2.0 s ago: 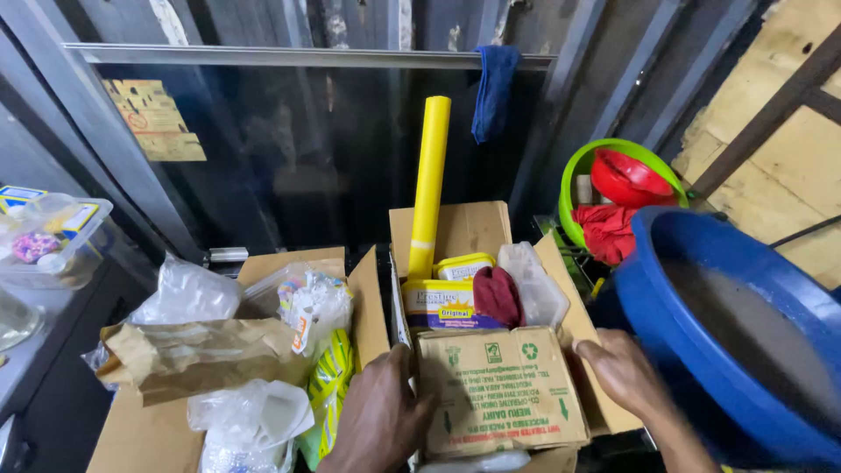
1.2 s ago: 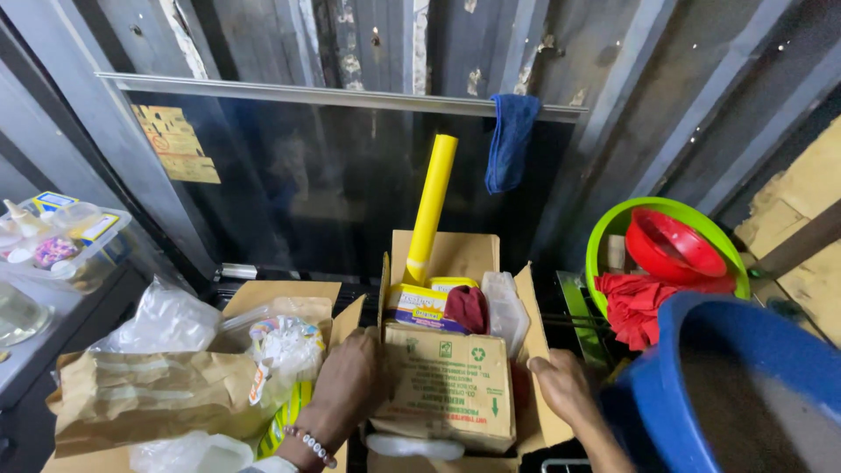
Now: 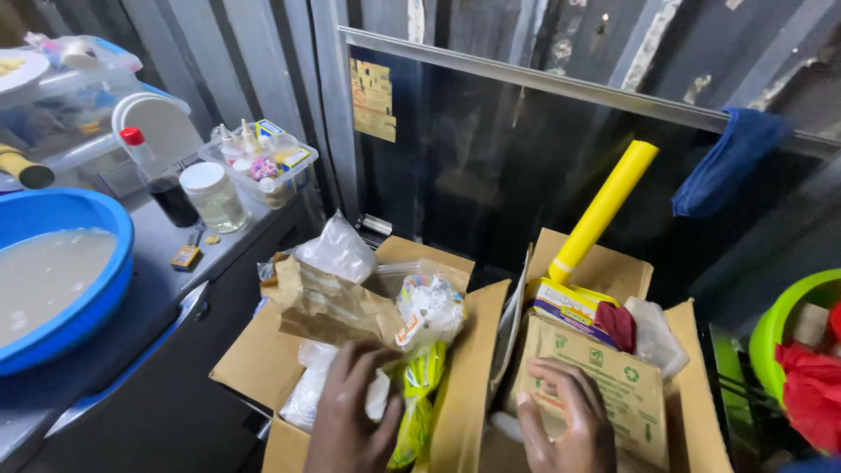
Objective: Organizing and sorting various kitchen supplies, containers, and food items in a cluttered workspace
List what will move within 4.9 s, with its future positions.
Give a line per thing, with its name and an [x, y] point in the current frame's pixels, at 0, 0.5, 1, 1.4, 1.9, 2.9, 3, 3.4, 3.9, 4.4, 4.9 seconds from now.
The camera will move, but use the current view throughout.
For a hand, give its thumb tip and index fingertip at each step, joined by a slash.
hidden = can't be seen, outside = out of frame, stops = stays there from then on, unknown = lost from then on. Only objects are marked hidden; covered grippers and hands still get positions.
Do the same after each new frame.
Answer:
brown paper bag: [335, 305] [309, 300] [372, 267] [414, 237] [433, 217] [350, 202] [352, 210] stops
crumpled clear plastic bag: [328, 254] [328, 254] [328, 254] [328, 254] [331, 258] [239, 252] [235, 251] [220, 236] [280, 215] [321, 271] [317, 263]
left hand: [394, 389]/[405, 358] [293, 359]/[301, 340] [349, 418]/[347, 344] [354, 380]/[340, 344] [303, 288]/[300, 267] [210, 238]/[209, 239] [209, 240]/[210, 243] [211, 224]/[205, 233] [278, 198]/[289, 191] [313, 253]/[295, 249] [275, 254]/[278, 259]
right hand: [531, 394]/[528, 368] [325, 347]/[346, 297] [420, 249]/[432, 286] [458, 224]/[460, 247] [485, 211]/[495, 198] [374, 192]/[373, 199] [375, 202]/[375, 206] [378, 220]/[387, 221] [257, 235]/[266, 219] [342, 238]/[332, 242] [334, 325]/[360, 307]

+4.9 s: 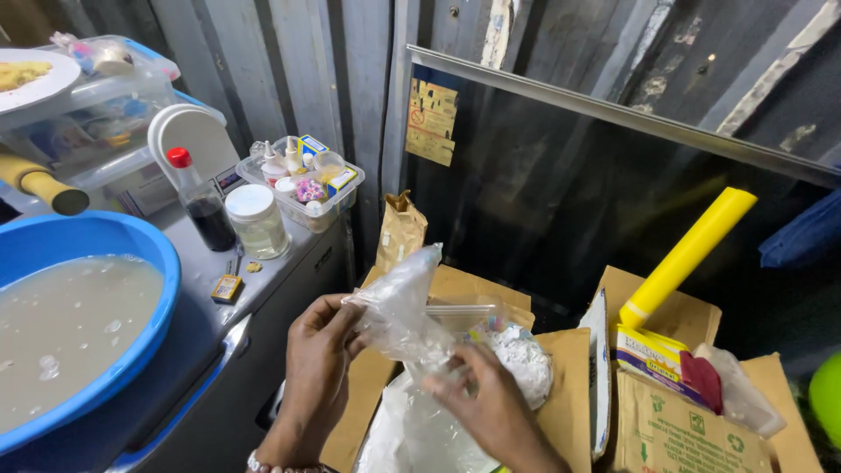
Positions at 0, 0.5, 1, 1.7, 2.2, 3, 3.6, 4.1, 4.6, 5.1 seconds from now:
crumpled clear plastic bag: [401, 309] [443, 337] [421, 351] [387, 372] [357, 366] [367, 364] [358, 343] [351, 329] [354, 347] [318, 351]
clear rectangular plastic container: [463, 319] [463, 319] [463, 319] [463, 319] [447, 323] [440, 232] [276, 145] [248, 157] stops
single white napkin: [440, 440] [440, 440] [440, 440] [440, 440] [440, 440] [440, 440] [440, 440] [440, 440] [440, 440] [416, 424]
left hand: [360, 301]/[363, 306] [386, 304]/[390, 315] [426, 337]/[434, 348] [363, 325]/[378, 318] [332, 320]/[342, 310] [338, 314]/[345, 312] unknown
right hand: [425, 383]/[441, 357] [497, 345]/[494, 313] [407, 380]/[396, 369] [430, 356]/[409, 329] [465, 324]/[484, 285] [470, 251]/[462, 261] [310, 143]/[321, 158] [308, 161]/[312, 174] [366, 334]/[371, 319] [400, 437]/[443, 389]

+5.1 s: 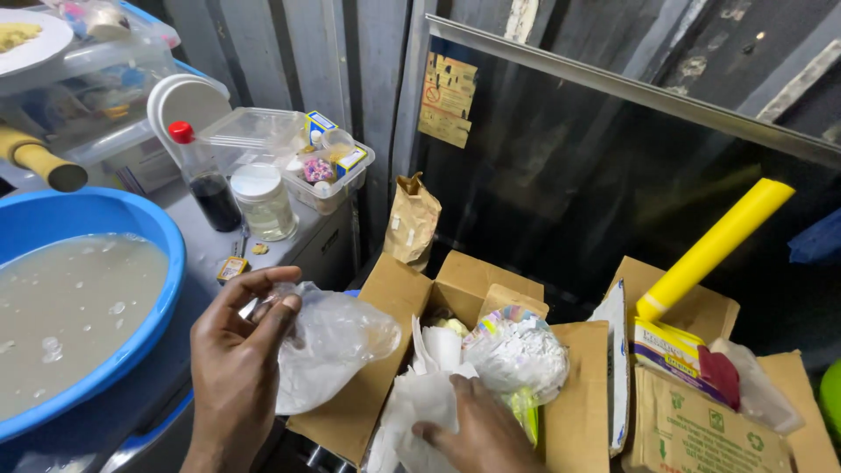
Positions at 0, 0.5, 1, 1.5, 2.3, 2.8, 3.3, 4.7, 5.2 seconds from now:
crumpled clear plastic bag: [331, 342] [332, 368] [353, 375] [354, 371] [353, 356] [378, 371] [313, 343] [172, 57] [179, 128]
bundle of white napkins: [427, 374] [427, 374] [426, 372] [519, 321] [598, 387] [591, 344] stops
single white napkin: [427, 414] [505, 390] hidden hidden hidden hidden hidden hidden hidden
left hand: [296, 298]/[298, 275] [302, 346]/[331, 321] [327, 368]/[363, 352] [333, 353]/[360, 348] [323, 325]/[346, 316] [379, 328]/[390, 318] [377, 363]/[419, 346] [153, 49]/[151, 15] [176, 112]/[128, 99]
right hand: [410, 426]/[453, 378] [501, 357]/[503, 330] [407, 400]/[449, 399] [536, 335]/[531, 324] [609, 366]/[620, 356] [371, 377]/[379, 348] unknown

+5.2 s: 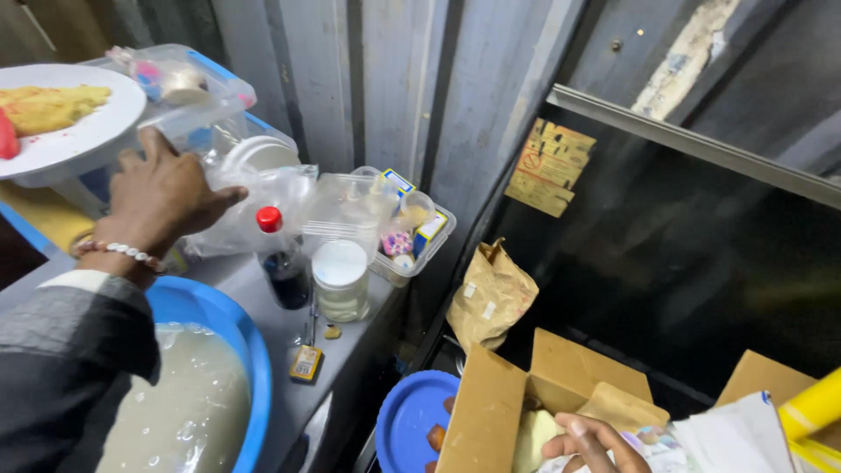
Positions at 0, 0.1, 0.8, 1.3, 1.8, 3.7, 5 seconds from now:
crumpled clear plastic bag: [252, 210] [241, 277] stops
single white napkin: hidden hidden outside outside outside [358, 202] [353, 228]
clear bag of wrapped straws: [644, 453] [644, 453] [644, 453] [644, 453] [644, 453] [644, 453] outside
left hand: [249, 191]/[193, 174] [244, 202]/[187, 189] outside outside outside [338, 211]/[313, 210] [458, 318]/[451, 265]
right hand: [578, 426]/[554, 423] [595, 438]/[567, 433] outside outside outside outside outside/[630, 447]

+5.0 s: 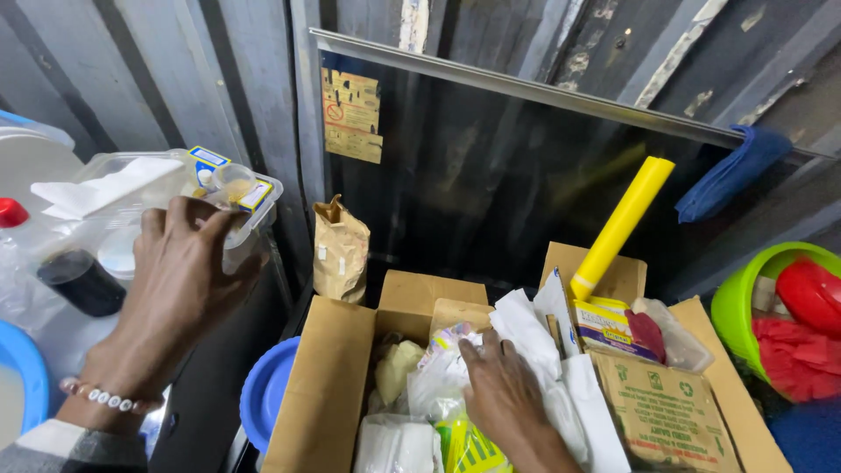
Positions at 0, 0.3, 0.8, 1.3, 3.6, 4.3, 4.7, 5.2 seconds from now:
bundle of white napkins: [545, 361] [545, 361] [545, 361] [505, 351] [513, 347] [478, 349] [493, 353] [473, 365]
clear bag of wrapped straws: [447, 368] [426, 365] [422, 354] [404, 348] stops
left hand: [265, 260]/[247, 212] [384, 367]/[379, 291] [411, 369]/[408, 332] [382, 352]/[371, 316] [65, 156]/[48, 144] [479, 350]/[480, 325] [487, 352]/[479, 334] [456, 340]/[454, 326]
right hand: [478, 391]/[466, 338] [455, 354]/[446, 333] [437, 350]/[426, 312] [471, 415]/[510, 366] [536, 381]/[545, 378] [494, 400]/[489, 362] [497, 401]/[506, 384] [504, 454]/[520, 458]

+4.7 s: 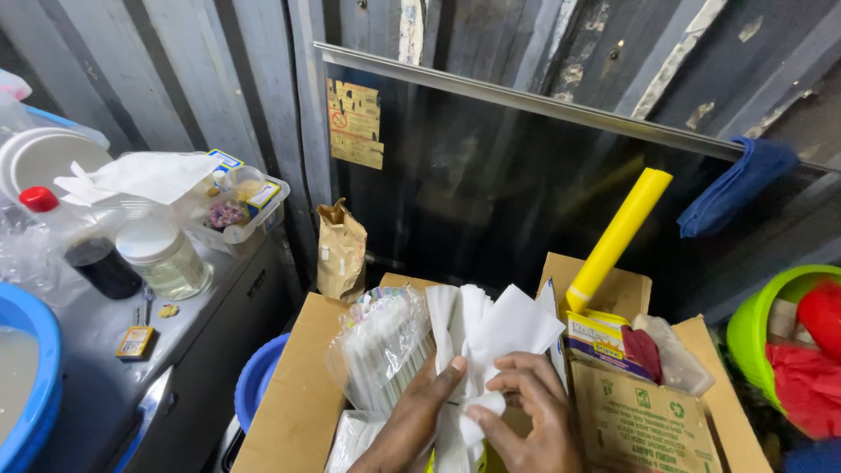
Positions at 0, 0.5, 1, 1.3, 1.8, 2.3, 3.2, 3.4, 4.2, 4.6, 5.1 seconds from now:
bundle of white napkins: [473, 361] [453, 372] [478, 374] [487, 374] [478, 368] [422, 352] [364, 391] [368, 386] [355, 377] [332, 364] [269, 345]
yellow-green packet: [452, 444] [452, 444] [452, 444] [452, 444] [452, 444] [452, 444] [415, 448] stops
round clear plastic tub: hidden hidden hidden hidden hidden hidden hidden hidden [466, 362] [498, 330] [345, 348]
left hand: [462, 359]/[463, 342] [436, 346]/[440, 334] [472, 366]/[452, 353] [475, 372]/[494, 354] [479, 401]/[490, 368] [417, 365]/[424, 339] [384, 420]/[398, 445] [383, 424]/[403, 439] [382, 393]/[388, 414] [373, 388]/[362, 393] [314, 353]/[310, 347]
right hand: [472, 409]/[484, 393] [476, 461]/[491, 467] [496, 404]/[518, 369] [505, 387]/[513, 382] [489, 417]/[470, 362] [485, 424]/[494, 433] [417, 450]/[425, 455] [456, 393]/[461, 394] [486, 353]/[496, 352] [528, 333]/[539, 335] [447, 313]/[444, 325]

